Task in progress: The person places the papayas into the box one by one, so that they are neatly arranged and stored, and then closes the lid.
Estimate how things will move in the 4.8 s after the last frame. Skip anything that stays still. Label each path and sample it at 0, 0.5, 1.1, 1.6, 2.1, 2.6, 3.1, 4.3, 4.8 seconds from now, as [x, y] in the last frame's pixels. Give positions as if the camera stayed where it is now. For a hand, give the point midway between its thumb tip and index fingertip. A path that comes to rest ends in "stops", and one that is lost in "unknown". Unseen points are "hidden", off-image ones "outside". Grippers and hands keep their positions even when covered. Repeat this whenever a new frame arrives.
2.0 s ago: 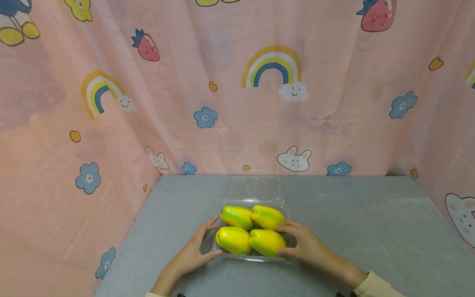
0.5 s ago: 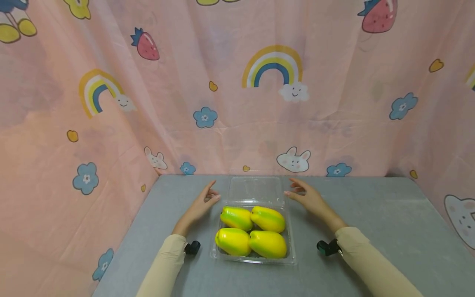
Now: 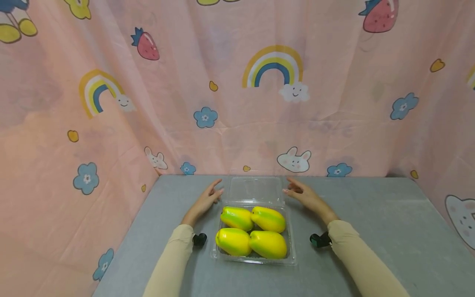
left hand: [230, 184] [232, 186] [232, 186] [232, 185] [231, 182] [229, 180] [226, 181] [222, 196] [219, 200]

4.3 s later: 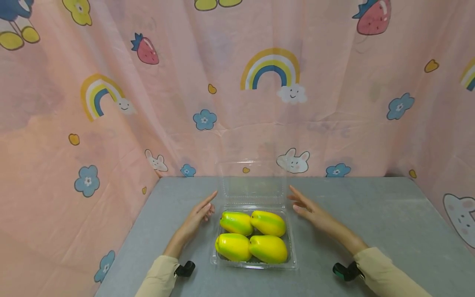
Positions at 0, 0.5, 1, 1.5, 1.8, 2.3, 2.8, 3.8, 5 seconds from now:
clear plastic clamshell box of papayas: [253, 222] [253, 226] [253, 232] [253, 234] [253, 236] [253, 236] [253, 236] [253, 237] [254, 230]
left hand: [221, 197] [218, 201] [218, 209] [217, 216] [218, 218] [220, 222] [222, 227] [224, 235] [224, 231]
right hand: [297, 195] [300, 200] [301, 210] [300, 217] [299, 222] [298, 227] [297, 232] stops

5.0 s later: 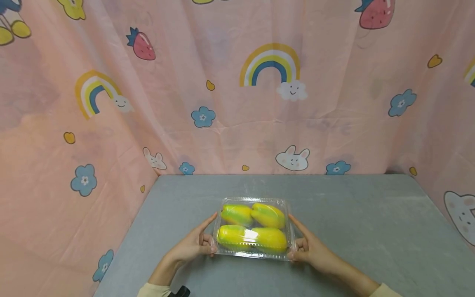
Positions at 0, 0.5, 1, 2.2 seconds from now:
clear plastic clamshell box of papayas: [253, 229] [253, 228] [253, 226] [249, 197]
left hand: [224, 230] [224, 230] [227, 229] [228, 200]
right hand: [294, 233] [294, 233] [292, 230] [283, 199]

